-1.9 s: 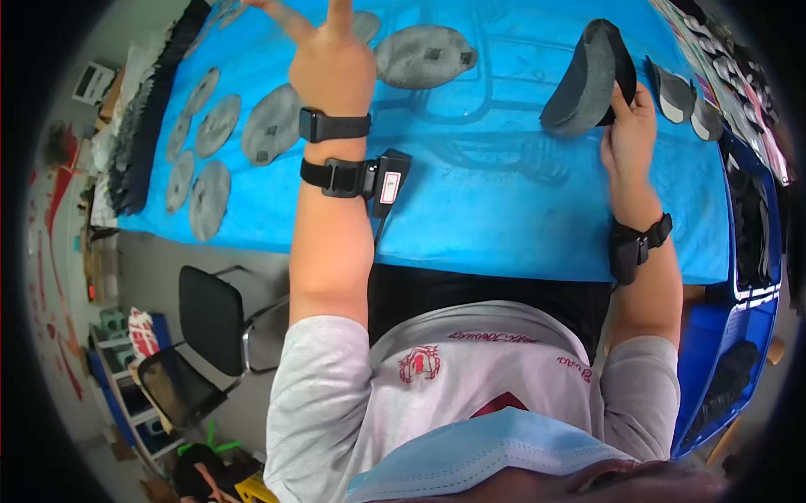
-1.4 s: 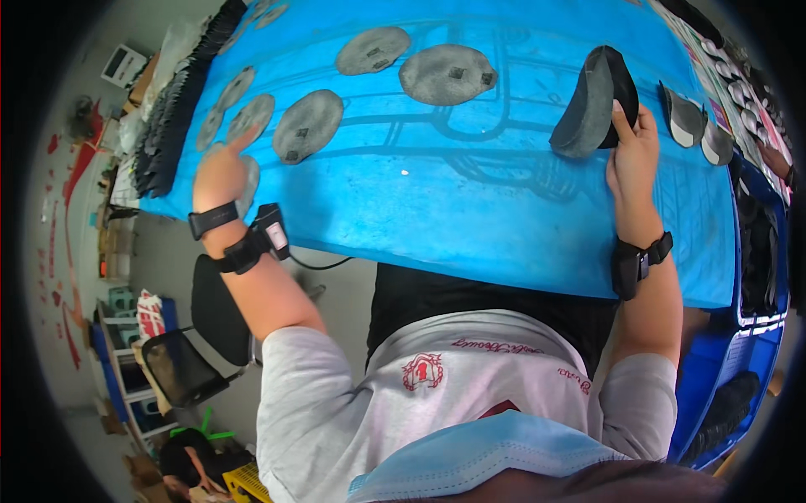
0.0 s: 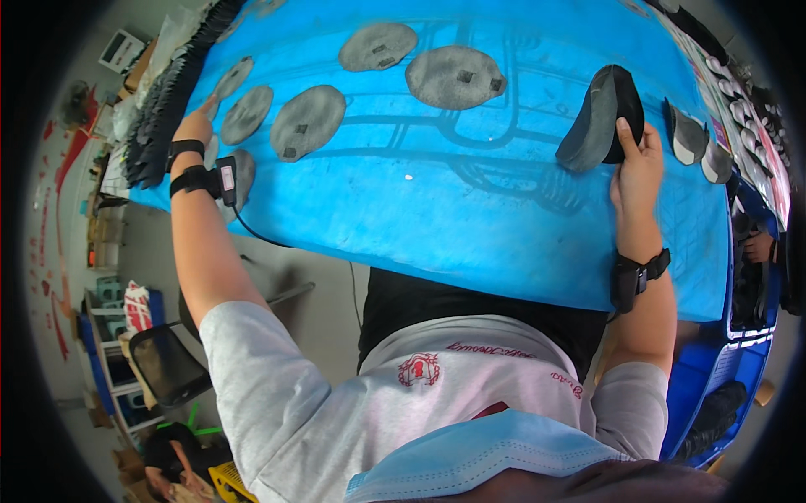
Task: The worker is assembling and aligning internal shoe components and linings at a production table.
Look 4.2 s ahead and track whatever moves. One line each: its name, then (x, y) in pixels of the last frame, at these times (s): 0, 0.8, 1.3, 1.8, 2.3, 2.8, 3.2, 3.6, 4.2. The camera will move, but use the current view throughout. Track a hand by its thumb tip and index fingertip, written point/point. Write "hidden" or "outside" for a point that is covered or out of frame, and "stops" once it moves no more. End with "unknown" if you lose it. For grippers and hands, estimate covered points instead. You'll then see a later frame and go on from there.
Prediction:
black and gray layered shoe heel piece: (602, 119) (602, 115) (585, 111) (555, 139) (547, 149) (554, 138) (545, 162) (540, 161) (543, 181)
left hand: (194, 132)/(214, 93) (546, 157)/(580, 108) (558, 128)/(563, 92) (540, 125)/(541, 112) (529, 125)/(529, 110) (500, 99)/(515, 99) (521, 131)/(524, 119) (508, 115)/(515, 109) (527, 140)/(540, 126)
right hand: (621, 122)/(626, 116) (621, 120)/(623, 112) (603, 114)/(600, 99) (583, 126)/(585, 115) (566, 146)/(566, 124) (600, 136)/(585, 114) (575, 150)/(578, 145) (581, 144)/(578, 125) (574, 157)/(575, 144)

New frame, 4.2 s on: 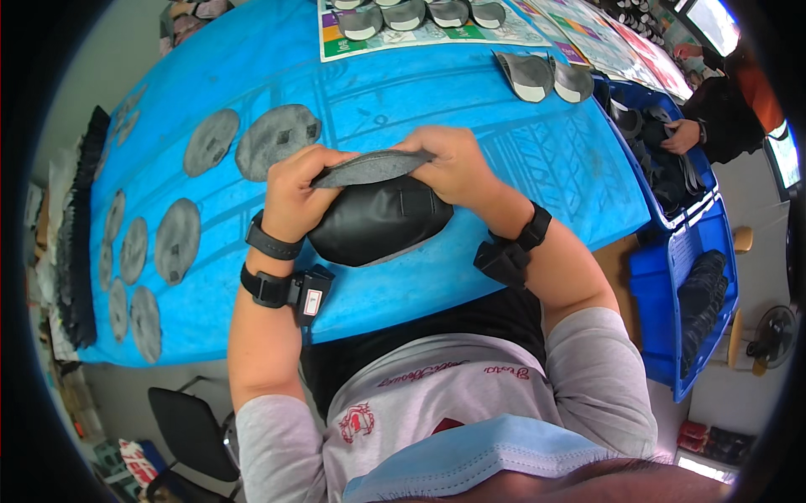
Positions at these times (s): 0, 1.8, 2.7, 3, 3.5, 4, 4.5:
black and gray layered shoe heel piece: (378, 207) (381, 194) (378, 161) (362, 174) (391, 163) (383, 155) (385, 140)
left hand: (346, 178)/(351, 159) (349, 157)/(352, 136) (321, 133)/(321, 116) (325, 143)/(328, 128) (373, 164)/(378, 133) (370, 169)/(375, 135) (359, 165)/(373, 124)
right hand: (400, 167)/(394, 155) (407, 153)/(402, 138) (422, 121)/(420, 112) (408, 129)/(407, 98) (406, 152)/(395, 149) (394, 156)/(387, 147) (389, 167)/(385, 162)

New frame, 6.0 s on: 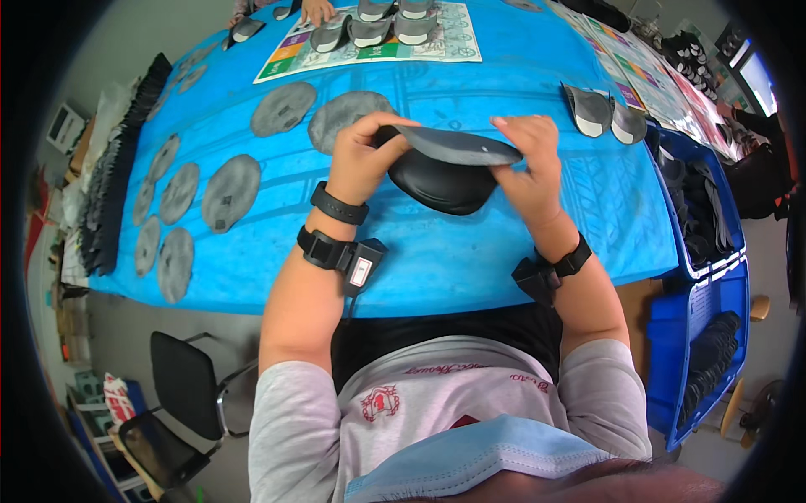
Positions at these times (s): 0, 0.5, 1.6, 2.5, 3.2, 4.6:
black and gray layered shoe heel piece: (448, 166) (458, 168) (457, 143) (444, 150) (690, 183) (693, 359)
left hand: (409, 141)/(415, 124) (447, 157)/(454, 136) (422, 151)/(449, 117) (419, 133)/(414, 107) (396, 123)/(418, 129) (663, 331)/(683, 331)
right hand: (496, 148)/(491, 135) (481, 154)/(478, 148) (473, 156)/(474, 157) (485, 130)/(485, 118) (710, 213)/(708, 190) (692, 361)/(717, 359)

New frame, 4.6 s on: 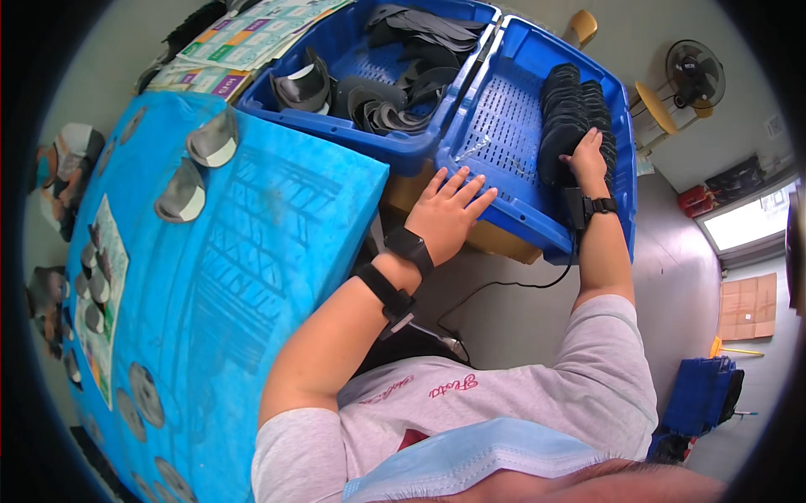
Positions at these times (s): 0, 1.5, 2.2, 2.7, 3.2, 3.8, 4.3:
black and gray layered shoe heel piece: (562, 153) (560, 151) (558, 146) (561, 131) (565, 159) hidden hidden
left hand: (471, 216)/(492, 189) (464, 201)/(489, 185) (467, 200)/(489, 184) (464, 196)/(488, 180) (445, 194)/(472, 168) (213, 479)/(215, 440) unknown
right hand: (564, 156)/(587, 123) (554, 161)/(555, 167) (542, 162)/(544, 160) (547, 143)/(541, 138) (637, 195)/(648, 200) (516, 175)/(529, 135) (202, 358)/(178, 343)

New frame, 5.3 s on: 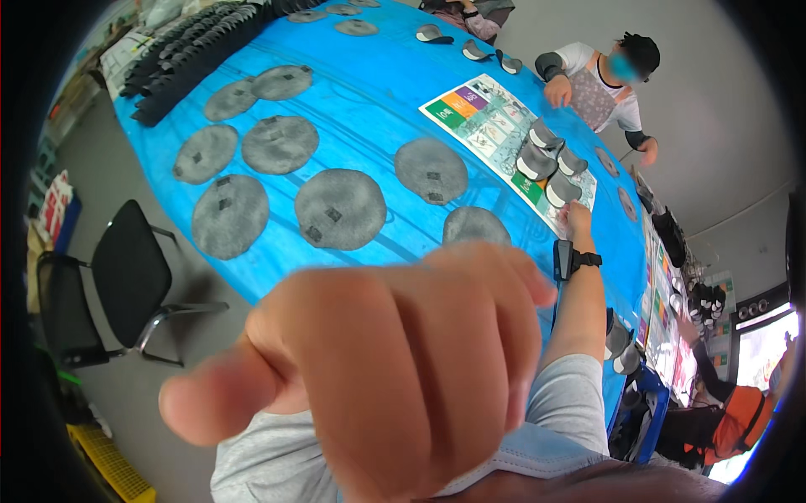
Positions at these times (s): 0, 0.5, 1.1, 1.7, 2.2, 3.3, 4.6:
curved gray heel piece with white patch: (563, 190) (568, 196) (569, 313) (554, 327) (554, 332) (603, 400) (616, 409)
curved gray heel piece with white patch: (535, 162) (535, 162) (535, 162) (513, 151) (546, 196) (593, 392) (594, 393)
curved gray heel piece with white patch: (616, 337) (616, 337) (616, 337) (616, 337) (616, 337) (616, 337) (598, 325)
left hand: (198, 374)/outside (304, 195)/(456, 285) (515, 162)/(526, 167) (491, 146)/(484, 144) (523, 176)/(520, 178) (565, 402)/(569, 391) (585, 295)/(584, 301)
right hand: (569, 197)/(563, 198) (578, 206)/(574, 211) (589, 327)/(584, 330) (570, 349)/(564, 352) (574, 354)/(569, 355) (612, 424)/(619, 412) (599, 440)/(617, 430)

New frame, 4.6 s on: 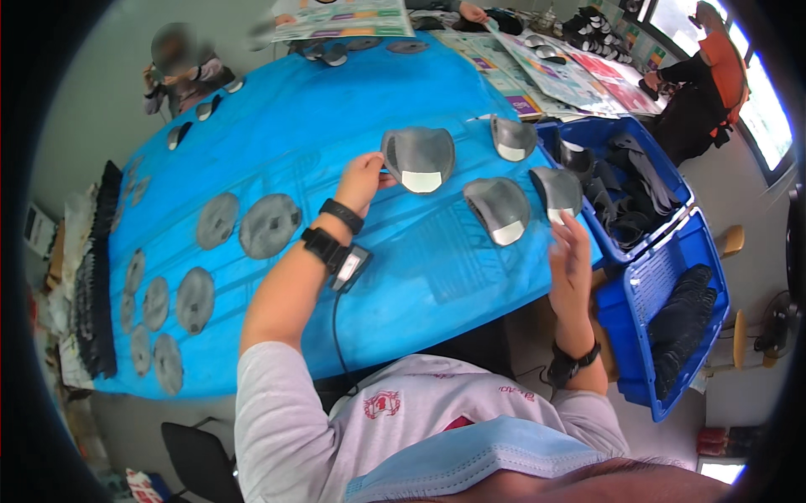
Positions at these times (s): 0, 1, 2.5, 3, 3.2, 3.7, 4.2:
curved gray heel piece with white patch: (418, 158) (321, 247) (328, 265) (335, 277) stops
oval gray and black shoe lining: (270, 225) (270, 225) (270, 225) (270, 225) (278, 228) (293, 213) (317, 219)
left hand: (382, 155)/(394, 157) (283, 227)/(302, 199) (290, 234)/(309, 208) (280, 241)/(266, 229) (282, 245)/(272, 237) (238, 231)/(265, 215) (293, 274)/(316, 230)
right hand: (557, 244)/(567, 214) (368, 192)/(336, 193) (368, 199)/(352, 187) (382, 171)/(392, 151) (374, 174)/(385, 141) (339, 227)/(337, 193) (342, 233)/(340, 216)

